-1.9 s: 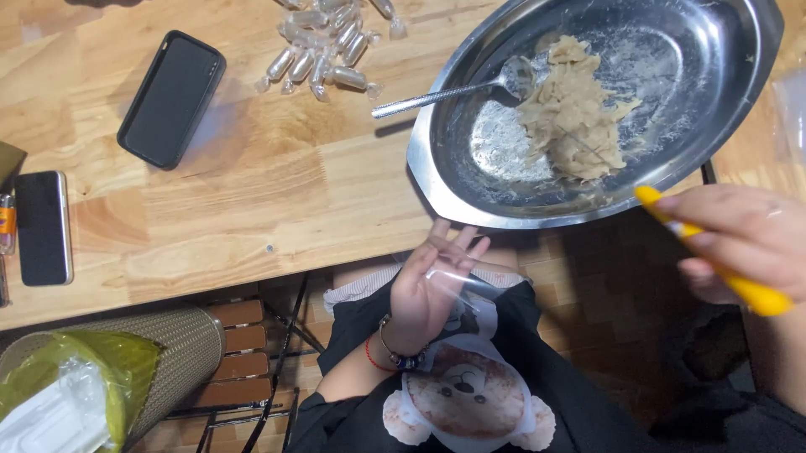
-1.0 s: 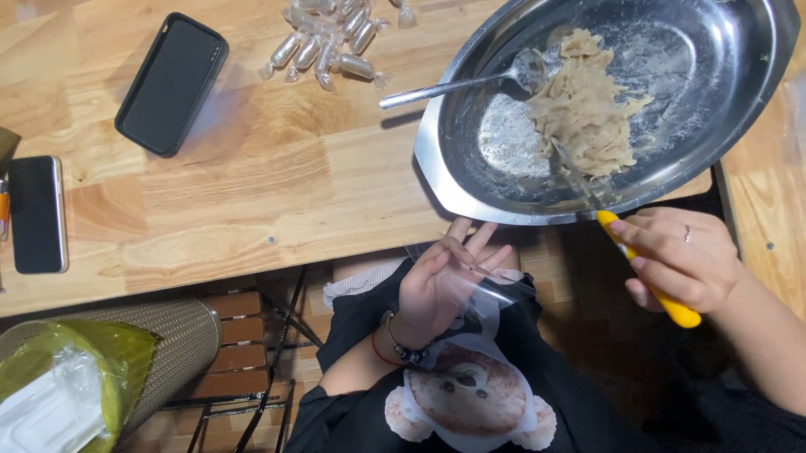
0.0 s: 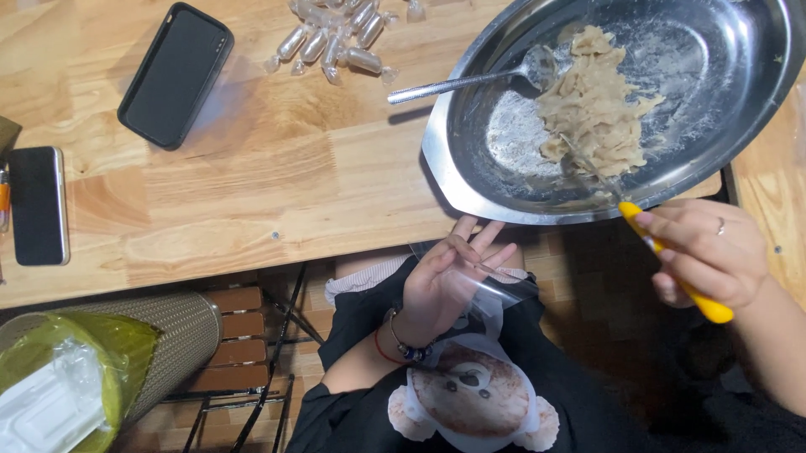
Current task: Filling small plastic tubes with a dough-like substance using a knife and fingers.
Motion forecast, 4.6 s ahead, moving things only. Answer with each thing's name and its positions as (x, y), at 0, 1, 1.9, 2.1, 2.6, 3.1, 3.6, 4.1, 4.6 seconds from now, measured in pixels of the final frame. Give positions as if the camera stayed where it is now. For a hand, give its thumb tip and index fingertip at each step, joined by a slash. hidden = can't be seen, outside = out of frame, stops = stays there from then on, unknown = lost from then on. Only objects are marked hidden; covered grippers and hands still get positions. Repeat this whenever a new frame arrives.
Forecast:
yellow-handled knife: (633, 216) (669, 237) (608, 244) (660, 221) (641, 224) (631, 215) (601, 241) (663, 205) (641, 153)
clear plastic wrapper: (469, 273) (468, 276) (470, 275) (470, 275) (472, 274) (470, 274) (470, 274) (470, 273) (402, 256)
small piece of beige dough: (553, 150) (553, 150) (536, 165) (539, 164) (539, 164) (535, 166) (529, 169) (529, 172) (496, 157)
left hand: (457, 252)/(473, 265) (454, 256)/(468, 267) (453, 255)/(466, 266) (453, 254)/(467, 267) (454, 252)/(467, 265) (454, 252)/(467, 263) (454, 251)/(467, 263) (452, 253)/(465, 265) (380, 234)/(402, 217)
right hand: (659, 282)/(667, 258) (710, 314)/(727, 278) (637, 311)/(647, 295) (701, 286)/(708, 261) (688, 280)/(682, 263) (668, 279)/(671, 258) (630, 313)/(639, 291) (766, 226)/(746, 210) (708, 127)/(718, 129)

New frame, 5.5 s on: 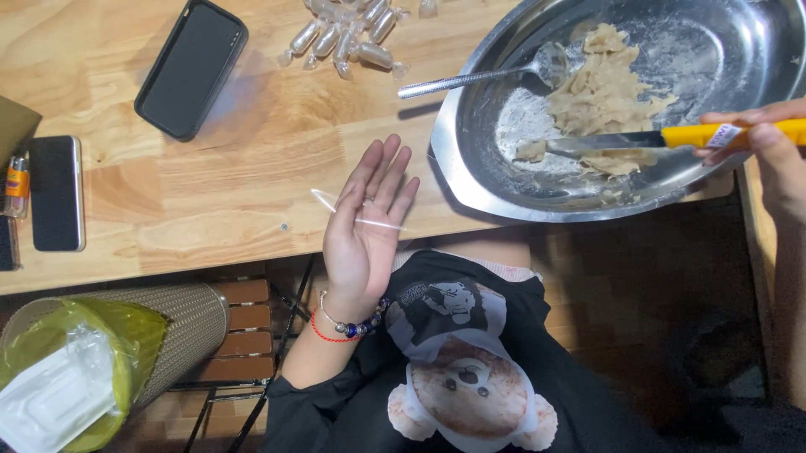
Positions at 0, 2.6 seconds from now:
yellow-handled knife: (675, 137) (625, 263)
clear plastic wrapper: (363, 211) (493, 188)
small piece of beige dough: (530, 151) (489, 187)
left hand: (361, 183)/(380, 145) (442, 189)/(475, 140)
right hand: (763, 123)/(744, 114) (685, 331)/(681, 311)

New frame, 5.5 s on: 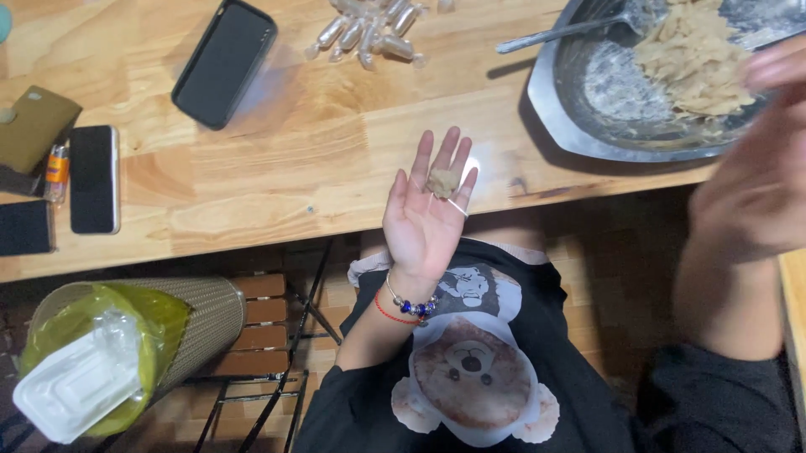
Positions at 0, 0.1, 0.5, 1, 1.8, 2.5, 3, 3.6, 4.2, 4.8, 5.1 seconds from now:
clear plastic wrapper: (447, 180) (440, 191) (427, 258) (428, 269) (428, 265) (414, 258) (438, 277) (447, 270) (442, 268) stops
small piece of beige dough: (442, 182) (436, 199) (418, 263) (421, 275) (427, 268) (419, 254) (434, 281) (446, 273) stops
left hand: (404, 170)/(431, 134) (400, 185)/(426, 150) (397, 239)/(435, 214) (401, 252)/(436, 228) (398, 243)/(436, 223) (370, 247)/(400, 208) (420, 261)/(454, 236) (410, 255)/(455, 246) (440, 268)/(447, 251) (439, 272)/(442, 251) (434, 264)/(438, 260)
right hand: (774, 194)/(788, 168) (594, 189)/(591, 184) (472, 271)/(461, 263) (468, 286)/(468, 277) (454, 284)/(455, 277) (444, 271)/(443, 264) (471, 285)/(473, 274) (461, 265)/(469, 261) stops

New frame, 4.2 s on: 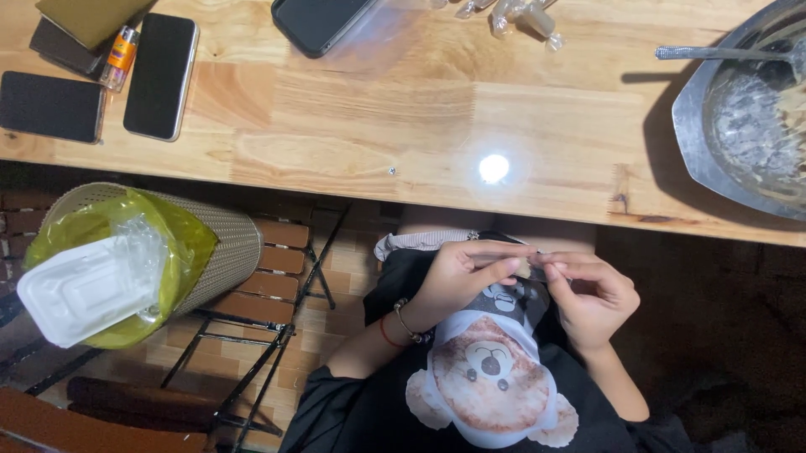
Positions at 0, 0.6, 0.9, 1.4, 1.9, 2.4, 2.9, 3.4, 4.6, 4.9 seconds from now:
left hand: (522, 265)/(530, 249) (521, 269)/(526, 247) (516, 260)/(520, 256) (514, 257)/(518, 260) (514, 266)/(514, 257) (523, 266)/(520, 270) (518, 269)/(516, 265) (525, 266)/(525, 261) (517, 262)/(514, 265) (518, 266)/(515, 268)
right hand: (537, 264)/(551, 269) (541, 267)/(552, 269) (540, 269)/(551, 270) (516, 271)/(523, 265) (524, 265)/(532, 264) (524, 266)/(534, 273) (535, 268)/(539, 271) (532, 262)/(535, 265) (525, 264)/(531, 270) (526, 272)/(536, 282)

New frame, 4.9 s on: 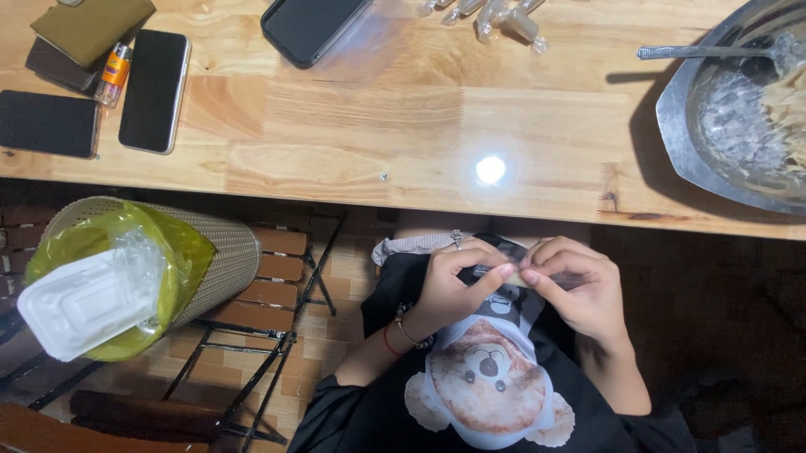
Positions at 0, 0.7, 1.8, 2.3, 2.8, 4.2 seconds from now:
left hand: (511, 268)/(508, 270) (510, 262)/(510, 265) (517, 273)/(516, 269) (514, 263)/(516, 260) (509, 261)/(511, 259) (513, 255)/(525, 250)
right hand: (519, 273)/(530, 283) (581, 275)/(536, 247) (524, 273)/(531, 275) (558, 254)/(542, 259) (566, 278)/(559, 247) (519, 280)/(526, 268)

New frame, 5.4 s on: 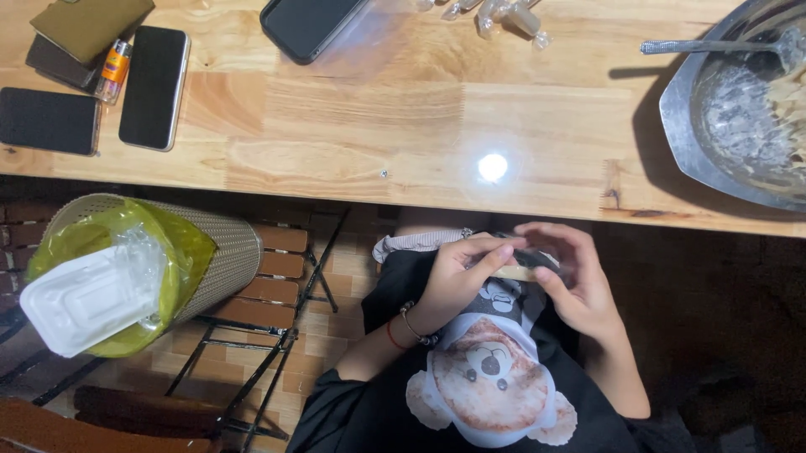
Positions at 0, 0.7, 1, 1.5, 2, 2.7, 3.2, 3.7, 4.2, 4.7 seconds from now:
small piece of beige dough: (514, 273) (523, 264) (529, 263) (522, 263) (518, 260) (520, 262) (521, 263) (518, 264) stops
left hand: (512, 248)/(523, 245) (517, 250)/(530, 245) (521, 264)/(527, 247) (513, 256)/(517, 245) (510, 253)/(512, 245) (517, 262)/(519, 252) (510, 257)/(511, 251) (508, 253)/(518, 255) (497, 245)/(525, 241) (494, 248)/(519, 237)
right hand: (537, 270)/(542, 236) (522, 274)/(535, 261) (525, 272)/(544, 261) (553, 266)/(562, 232) (543, 275)/(550, 251) (527, 266)/(543, 263) (519, 278)/(527, 252) (524, 277)/(528, 274) (539, 295)/(562, 236) (552, 256)/(524, 269)

